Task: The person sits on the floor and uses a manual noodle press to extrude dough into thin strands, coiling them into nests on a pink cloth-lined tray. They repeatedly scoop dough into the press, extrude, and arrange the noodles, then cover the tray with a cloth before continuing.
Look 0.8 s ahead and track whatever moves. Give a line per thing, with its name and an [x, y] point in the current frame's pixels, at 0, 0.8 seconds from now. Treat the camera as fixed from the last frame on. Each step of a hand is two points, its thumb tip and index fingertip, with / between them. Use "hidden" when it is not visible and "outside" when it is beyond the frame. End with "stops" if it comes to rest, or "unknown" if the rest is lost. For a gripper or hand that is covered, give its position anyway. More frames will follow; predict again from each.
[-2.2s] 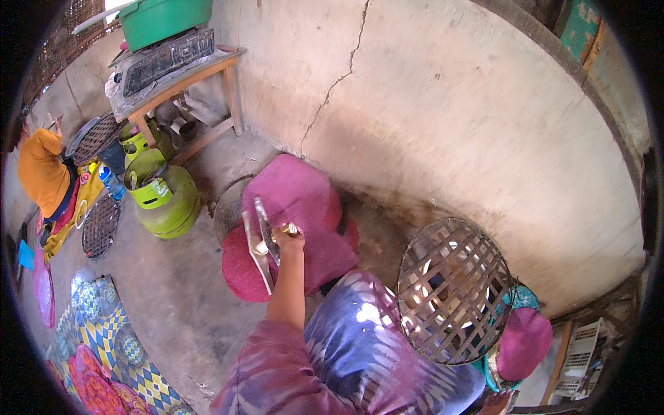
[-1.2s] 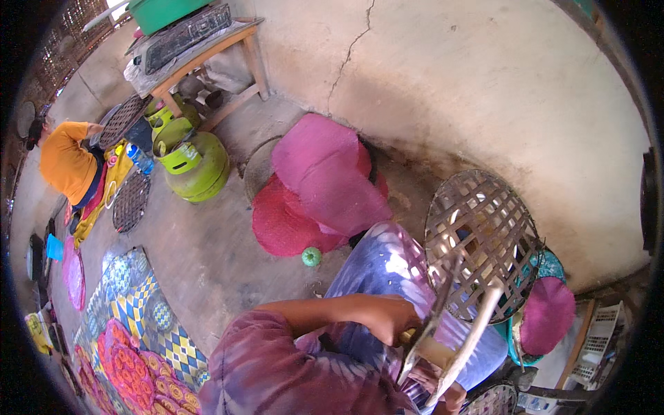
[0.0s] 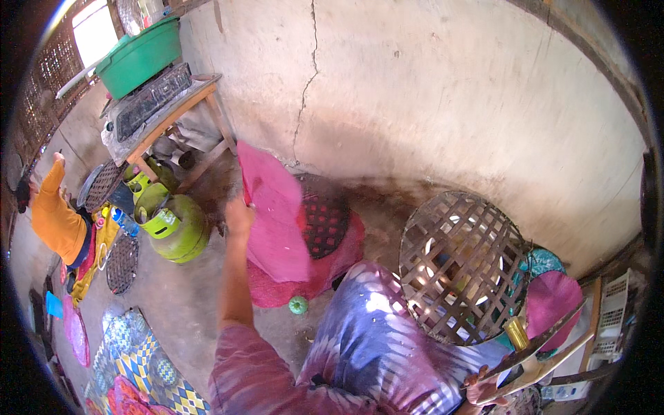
left hand: [254, 205]/[247, 197] [285, 278]/[286, 279]

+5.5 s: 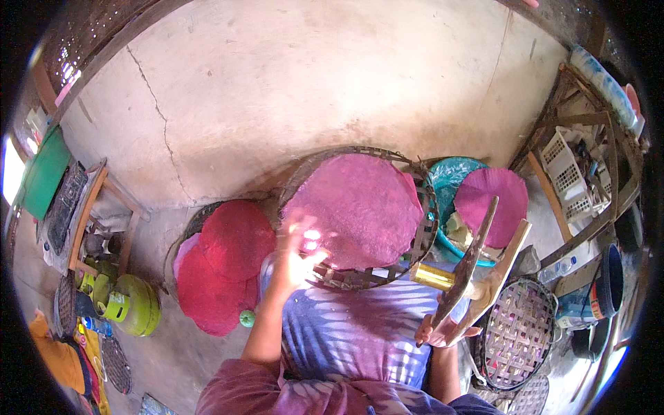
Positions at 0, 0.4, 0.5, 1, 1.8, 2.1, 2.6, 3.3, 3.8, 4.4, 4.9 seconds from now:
round woven bamboo tray: [358, 217] [360, 218] [361, 220] [362, 233] stops
round pink cloth: [353, 211] [354, 212] [356, 217] [363, 235] stops
round red cloth: [211, 293] [211, 293] [211, 293] [211, 293] [211, 293] [211, 293] [213, 292] [216, 294] [177, 278] [214, 280] [216, 278]
left hand: [318, 250]/[307, 224] [309, 269]/[309, 263] [326, 281]/[325, 276] [366, 319]/[371, 313] [290, 230]/[295, 228] [221, 284]/[203, 290] [208, 302]/[191, 315] [209, 307]/[198, 324] [165, 268]/[156, 260] [250, 294]/[243, 284] [239, 293]/[239, 294]

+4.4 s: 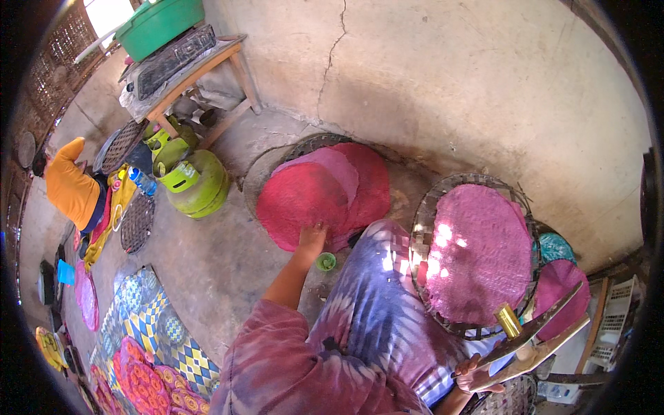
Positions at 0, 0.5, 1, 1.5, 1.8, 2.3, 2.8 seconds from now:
round red cloth: [301, 205] [304, 205] [453, 157] [506, 248] [485, 255] stops
left hand: [324, 237]/[325, 224] [314, 230]/[314, 231] [460, 177]/[488, 169] [463, 196]/[461, 171] [436, 220]/[451, 200] [440, 191]/[436, 181] [443, 208]/[440, 198]

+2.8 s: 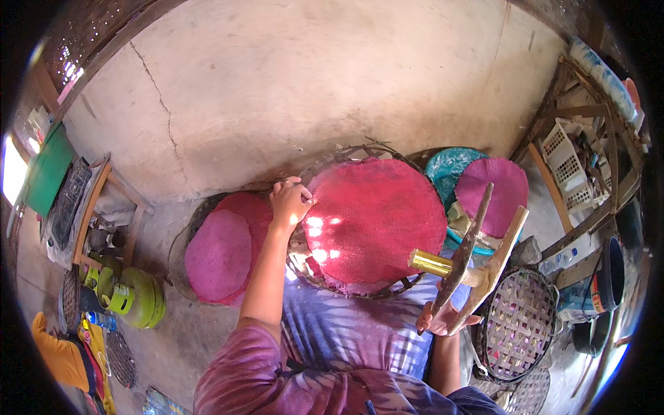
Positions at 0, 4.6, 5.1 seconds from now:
round pink cloth: [219, 254] [173, 279] [241, 144]
left hand: [314, 203]/[307, 197] [150, 241]/[151, 248] [216, 108]/[219, 110]

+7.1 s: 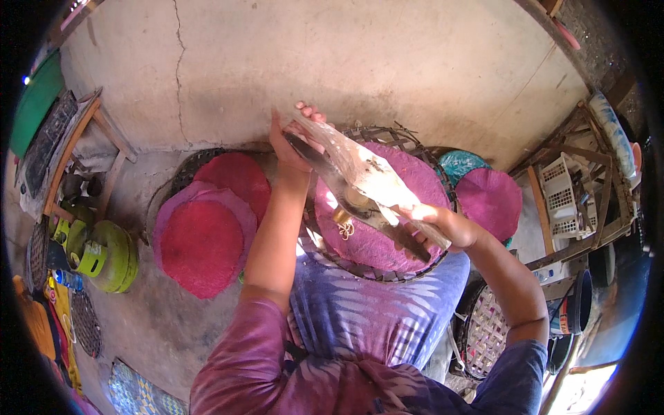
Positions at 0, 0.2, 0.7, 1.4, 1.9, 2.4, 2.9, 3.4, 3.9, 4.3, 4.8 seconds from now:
wooden noodle press with brass cylinder: [365, 189] [378, 195] [383, 195] [394, 191] [407, 189] [418, 196] [415, 211] [402, 206] [415, 216] [428, 216] [437, 214]
left hand: [279, 111]/[296, 109] [278, 114]/[303, 114] [298, 108]/[320, 114] [366, 188]/[364, 177] [340, 202]/[345, 200] [331, 221]/[336, 200] [326, 81]/[396, 93] [326, 122]/[346, 131] [335, 126]/[357, 138] [393, 180]/[395, 186] [380, 227]/[385, 215]
right hand: [409, 208]/[392, 225] [423, 212]/[405, 232] [429, 222]/[415, 238] [438, 228]/[415, 232] [448, 230]/[426, 222] [463, 241]/[433, 244] [471, 244]/[419, 250] [446, 221]/[430, 258] [459, 234]/[444, 267] [468, 243]/[448, 263] [473, 244]/[452, 259]

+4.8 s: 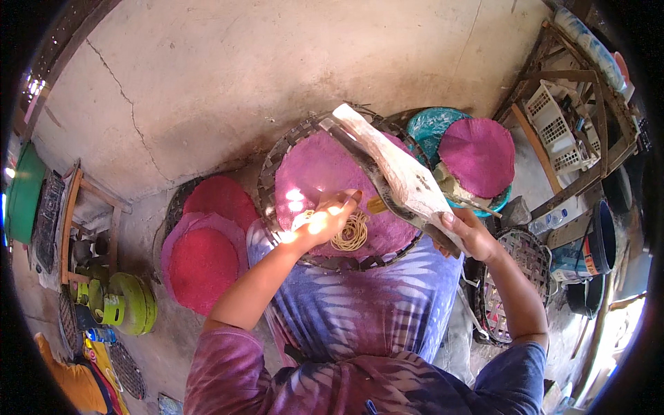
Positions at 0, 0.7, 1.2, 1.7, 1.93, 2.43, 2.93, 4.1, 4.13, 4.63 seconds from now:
wooden noodle press with brass cylinder: [398, 187] [409, 193] [414, 190] [422, 190] [432, 194] [436, 188] [431, 183] [445, 169] stops
left hand: [352, 213]/[356, 199] [303, 103]/[349, 113] [319, 116]/[339, 127] [338, 115]/[367, 128] [397, 166]/[395, 178] [400, 200]/[396, 200] [319, 82]/[383, 80] [368, 97]/[395, 110] [370, 97]/[400, 111] [429, 163]/[427, 184]
right hand: [445, 211]/[432, 230] [459, 201]/[439, 240] [452, 195]/[449, 233] [464, 208]/[455, 234] [473, 214]/[456, 230] [474, 210]/[454, 224] [483, 202]/[461, 232] [481, 179]/[471, 206] stops

